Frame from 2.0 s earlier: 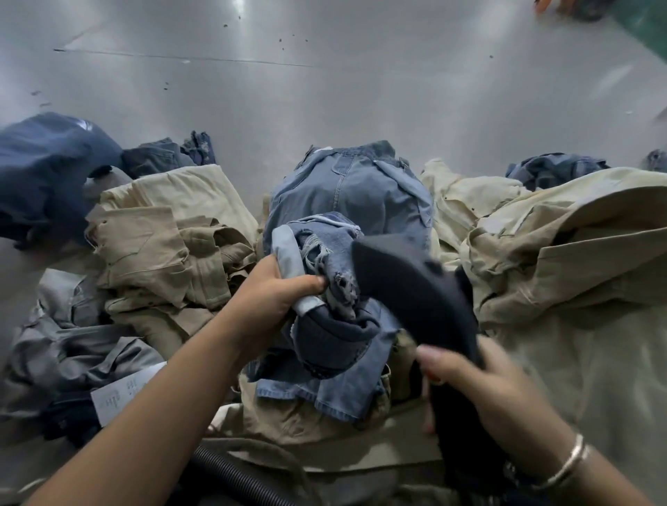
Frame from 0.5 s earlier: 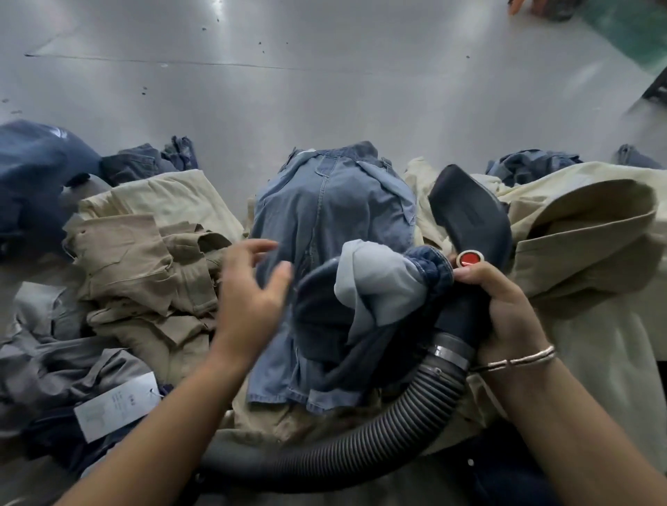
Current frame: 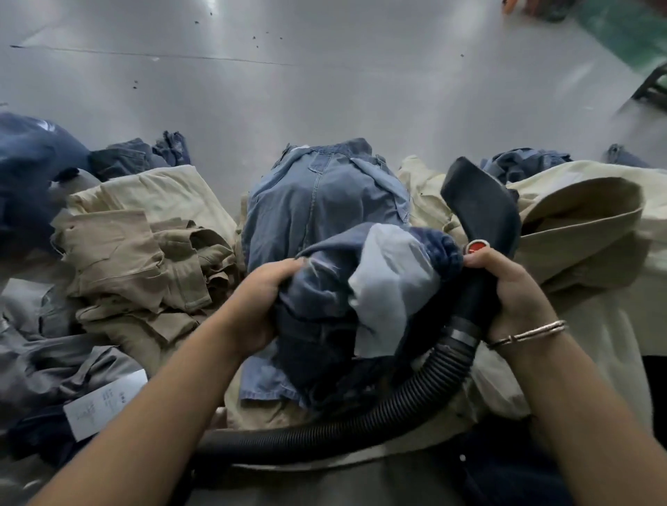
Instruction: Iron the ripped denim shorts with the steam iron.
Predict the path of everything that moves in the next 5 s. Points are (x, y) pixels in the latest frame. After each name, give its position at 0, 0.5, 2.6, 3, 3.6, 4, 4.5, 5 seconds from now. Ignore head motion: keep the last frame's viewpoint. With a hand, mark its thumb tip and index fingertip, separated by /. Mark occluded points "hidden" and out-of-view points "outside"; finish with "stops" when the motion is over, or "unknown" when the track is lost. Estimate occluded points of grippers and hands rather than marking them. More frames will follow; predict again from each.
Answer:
ripped blue denim shorts: (354, 303) (331, 288) (309, 312) (316, 310) (326, 307) (367, 288) (362, 307) (363, 327)
black steam iron with hose: (487, 242) (424, 288) (409, 266) (432, 256) (466, 242) (468, 246) (489, 252) (505, 249)
left hand: (309, 260)/(329, 272) (288, 248)/(326, 243) unknown
right hand: (451, 264)/(438, 259) (385, 321)/(386, 297) (368, 307)/(374, 285) unknown

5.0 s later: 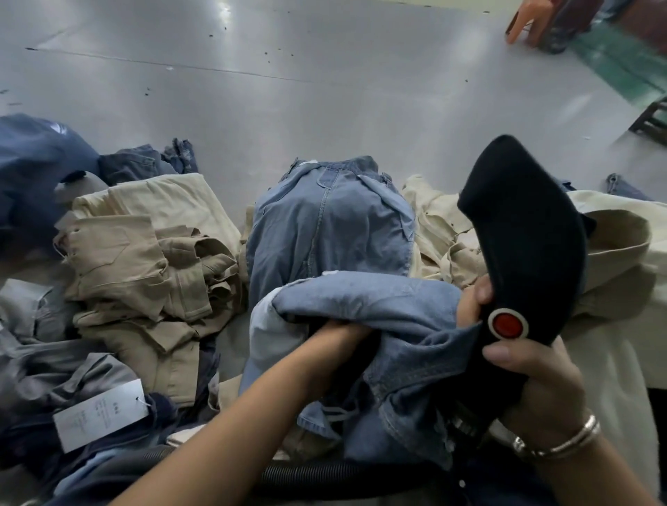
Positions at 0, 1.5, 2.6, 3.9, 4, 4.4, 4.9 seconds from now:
ripped blue denim shorts: (375, 349) (331, 325) (378, 321) (348, 354) (364, 355) (300, 314) (334, 351)
black steam iron with hose: (526, 282) (428, 298) (473, 278) (505, 273) (502, 272) (419, 336) (429, 319)
left hand: (393, 323)/(404, 317) (319, 264)/(308, 251) (333, 272)/(368, 276) (368, 338)/(395, 342) (356, 331)/(389, 341) (310, 292)/(336, 274) (320, 315)/(347, 293)
right hand: (488, 377)/(478, 314) (397, 324)/(408, 316) (424, 292)/(438, 293) (453, 288)/(466, 285) (455, 282)/(468, 281) (414, 339)/(392, 393) (419, 297)/(405, 363)

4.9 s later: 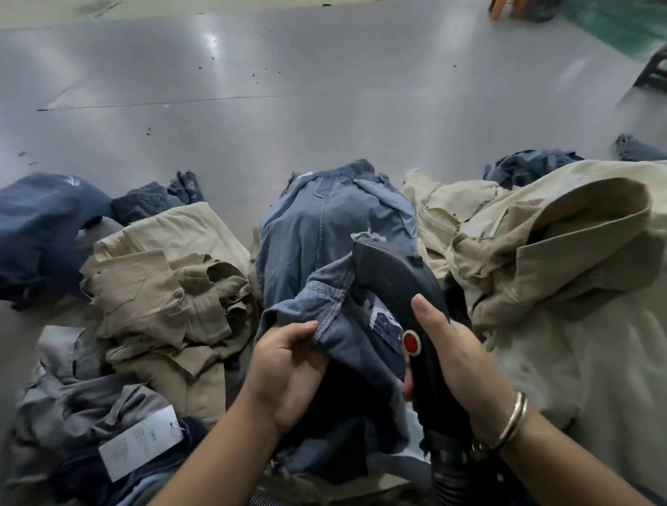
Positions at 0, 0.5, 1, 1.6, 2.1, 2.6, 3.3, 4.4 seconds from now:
ripped blue denim shorts: (339, 360) (321, 341) (337, 343) (317, 337) (324, 335) (338, 350) (334, 333) (302, 361)
black steam iron with hose: (422, 318) (395, 356) (444, 306) (394, 337) (393, 338) (430, 298) (427, 323) (401, 301)
left hand: (321, 326)/(345, 301) (292, 292)/(339, 286) (304, 302)/(344, 288) (280, 295)/(326, 282) (273, 298)/(319, 288) (332, 321)/(352, 335) (275, 321)/(318, 310) (334, 415)/(336, 413)
right hand: (407, 299)/(407, 363) (375, 356)/(385, 400) (433, 281)/(424, 342) (380, 327)/(387, 370) (370, 323)/(381, 364) (412, 281)/(380, 320) (415, 316)/(407, 359) (386, 273)/(392, 307)

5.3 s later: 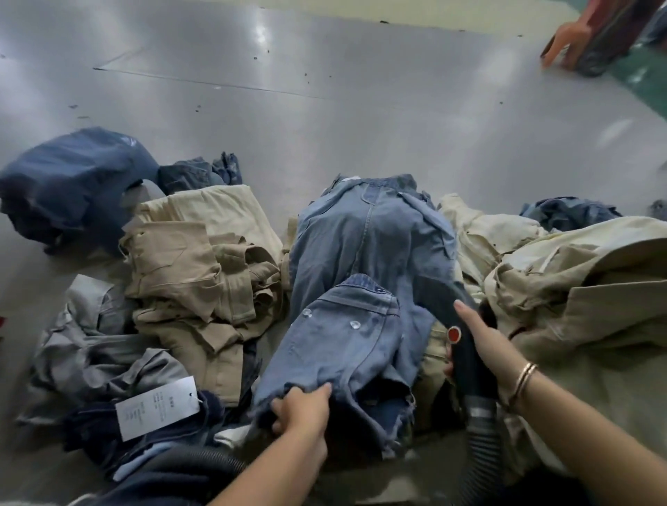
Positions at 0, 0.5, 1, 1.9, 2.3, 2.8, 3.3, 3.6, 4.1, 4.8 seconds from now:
ripped blue denim shorts: (339, 360) (480, 306) outside (491, 220) stops
black steam iron with hose: (459, 329) outside (600, 308) (501, 326) (462, 354) (408, 374) (377, 295) (405, 252) (405, 319) (386, 312)
long blue denim skirt: (365, 256) (365, 256) (365, 256) (365, 256) (380, 282) (366, 289) (351, 281) (348, 282) (362, 269) (391, 252)
right hand: (444, 303)/(443, 340) outside (559, 327)/(563, 331) (475, 355)/(480, 356) (438, 373)/(447, 376) (394, 369)/(406, 351) (366, 281)/(375, 273) (402, 242)/(409, 240) (396, 318)/(396, 303) (377, 307)/(378, 300)

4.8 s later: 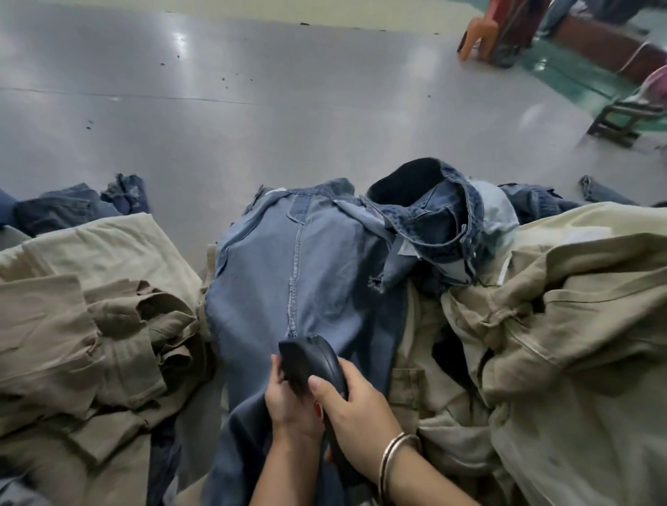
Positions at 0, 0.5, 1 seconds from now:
black steam iron with hose: (321, 381) (337, 288) (327, 319)
long blue denim skirt: (297, 318) (291, 330) (291, 331)
left hand: (280, 351)/(319, 344) (282, 362)/(328, 338) (298, 365)/(329, 346)
right hand: (308, 377)/(308, 364) (320, 273)/(326, 280) (312, 304)/(321, 305)

